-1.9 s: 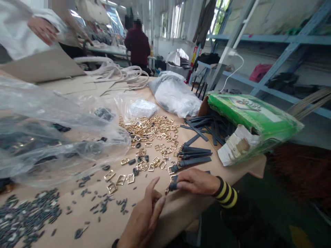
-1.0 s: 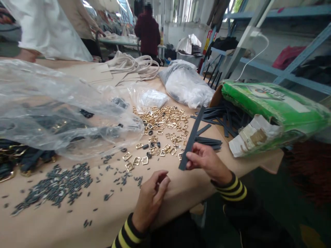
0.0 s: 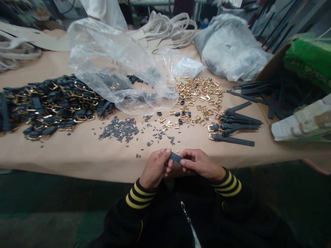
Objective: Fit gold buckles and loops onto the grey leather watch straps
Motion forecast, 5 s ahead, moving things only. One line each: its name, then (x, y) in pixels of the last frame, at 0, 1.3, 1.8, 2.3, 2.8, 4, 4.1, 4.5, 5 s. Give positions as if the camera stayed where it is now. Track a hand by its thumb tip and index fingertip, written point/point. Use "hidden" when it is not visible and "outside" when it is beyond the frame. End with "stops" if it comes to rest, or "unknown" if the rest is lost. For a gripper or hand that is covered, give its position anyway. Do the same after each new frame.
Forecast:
grey leather strap: (182, 161) (182, 154) (181, 153) (185, 150) (193, 138) (192, 142) (189, 141) (184, 144) (193, 130)
small grey loop: hidden hidden hidden hidden (159, 113) (183, 142) (182, 143) hidden hidden
left hand: (172, 150)/(171, 164) (170, 146)/(171, 146) (167, 148)/(166, 144) (174, 147)/(173, 146) (157, 114)/(160, 114) (181, 145)/(180, 143) (180, 144)/(178, 140) (181, 147)/(180, 152) (166, 125)/(168, 126)
right hand: (180, 163)/(179, 164) (180, 154)/(178, 159) (179, 155)/(179, 158) (180, 152)/(180, 155) (184, 137)/(185, 141) (184, 145)/(187, 153) (184, 145)/(186, 153) (180, 147)/(183, 153) (186, 136)/(188, 144)

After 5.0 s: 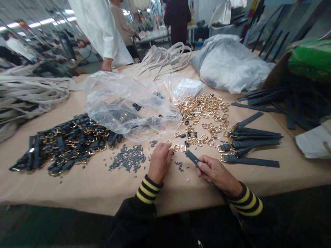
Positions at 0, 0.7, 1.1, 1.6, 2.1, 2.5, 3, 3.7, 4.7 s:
grey leather strap: (201, 165) (198, 163) (201, 179) (197, 178) (196, 184) (197, 185) (194, 183) stops
gold buckle: (169, 143) (179, 151) (186, 166) (194, 182) (195, 187) (196, 185) (193, 187) (195, 186) (195, 185)
left hand: (173, 150)/(175, 151) (178, 152)/(179, 152) (185, 165)/(187, 162) (197, 176)/(193, 176) (194, 179)/(199, 183) (192, 177)/(195, 183) (196, 183)/(196, 185) (193, 181)/(194, 183) (194, 183)/(194, 182)
right hand: (196, 164)/(198, 172) (195, 162)/(194, 169) (200, 179)/(196, 184) (198, 183)/(196, 179) (199, 188)/(193, 186) (203, 187)/(195, 181) (198, 189)/(193, 187) (199, 185)/(199, 187) (197, 187)/(195, 179)

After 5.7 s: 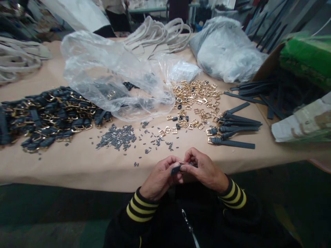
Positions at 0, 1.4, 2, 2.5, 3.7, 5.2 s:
grey leather strap: (182, 167) (187, 162) (187, 147) (184, 142) (188, 144) (194, 162)
small grey loop: hidden hidden (184, 147) (181, 144) hidden (185, 163)
gold buckle: (181, 164) hidden (163, 152) hidden (171, 156) (171, 164)
small grey loop: hidden (177, 126) (175, 123) (181, 132) (180, 154) (195, 163)
left hand: (181, 164)/(182, 165) (178, 159)/(175, 162) (170, 147)/(169, 154) (169, 148)/(168, 154) (178, 155)/(179, 161) (183, 165)/(179, 168)
right hand: (181, 168)/(186, 163) (182, 162)/(186, 167) (177, 124)/(177, 125) (181, 132)/(181, 134) (184, 154)/(180, 152) (196, 167)/(200, 172)

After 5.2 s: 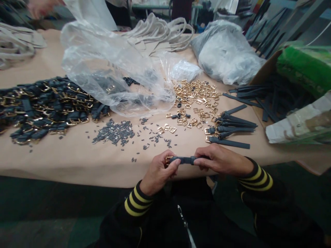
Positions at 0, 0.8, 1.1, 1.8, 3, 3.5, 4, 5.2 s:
grey leather strap: (191, 160) (188, 163) (220, 137) (227, 130) stops
small grey loop: (182, 160) (182, 162) (207, 137) (212, 130) stops
gold buckle: (169, 161) (177, 163) (201, 135) (207, 131) stops
small grey loop: (192, 161) (187, 162) (212, 137) (219, 129) stops
grey leather strap: (239, 99) (239, 99) (239, 99) (239, 97) (180, 160) (178, 161) (179, 161) (177, 158)
left hand: (181, 161)/(177, 164) (187, 164)/(188, 164) (191, 146)/(188, 140) (184, 145)/(185, 143) (168, 149)/(168, 158) (171, 150)/(170, 157) (168, 155)/(172, 155) (160, 153)/(161, 149)
right hand: (194, 163)/(197, 169) (189, 164)/(190, 167) (218, 137)/(214, 140) (242, 97)/(242, 95) (180, 161)/(179, 163) (176, 161)/(174, 161) (175, 159)/(173, 158) (174, 159)/(174, 162)

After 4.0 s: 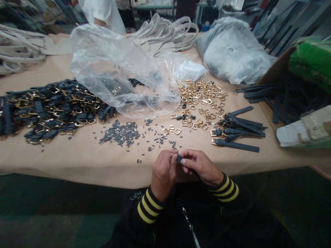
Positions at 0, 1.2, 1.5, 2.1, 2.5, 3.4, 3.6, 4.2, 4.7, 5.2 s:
grey leather strap: (185, 163) (183, 160) (183, 158) (189, 155) (200, 151) (201, 155) (199, 156) (196, 163) (191, 159) (190, 154)
small grey loop: hidden hidden hidden (180, 115) (178, 113) (187, 152) (186, 156) (183, 159) (186, 157) hidden
left hand: (174, 157)/(178, 157) (166, 155)/(167, 150) (169, 152)/(168, 147) (180, 139)/(181, 143) (180, 117)/(181, 119) (187, 154)/(186, 153) (188, 156)/(187, 157) (185, 158)/(184, 158) (185, 155)/(181, 158) (182, 148)/(183, 160)
right hand: (181, 161)/(179, 160) (180, 162)/(180, 164) (181, 161)/(178, 161) (186, 152)/(185, 157) (191, 142)/(191, 145) (188, 154)/(189, 156) (186, 157)/(187, 160) (191, 163)/(194, 169) (188, 157)/(189, 164) (187, 154)/(189, 159)

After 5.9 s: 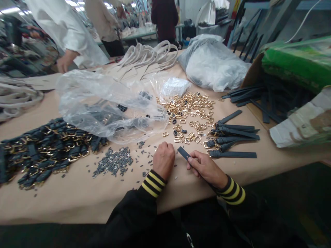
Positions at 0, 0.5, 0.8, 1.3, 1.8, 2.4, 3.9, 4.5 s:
grey leather strap: (192, 161) (186, 170) (188, 177) (199, 179) (196, 186) (191, 173) (183, 180) (183, 180)
gold buckle: (172, 159) (173, 169) (171, 170) (173, 173) (180, 181) (176, 176) hidden hidden
left hand: (169, 150)/(172, 151) (175, 160)/(178, 166) (173, 164)/(173, 168) (174, 167)/(172, 173) (178, 181)/(181, 178) (175, 177)/(175, 174) (179, 180)/(182, 179) (181, 180)/(179, 180)
right hand: (187, 158)/(189, 163) (182, 168)/(181, 171) (186, 178)/(185, 181) (186, 172)/(186, 176) (184, 179)/(184, 176) (185, 170)/(183, 168) (184, 183)/(183, 186) (185, 182)/(184, 181)

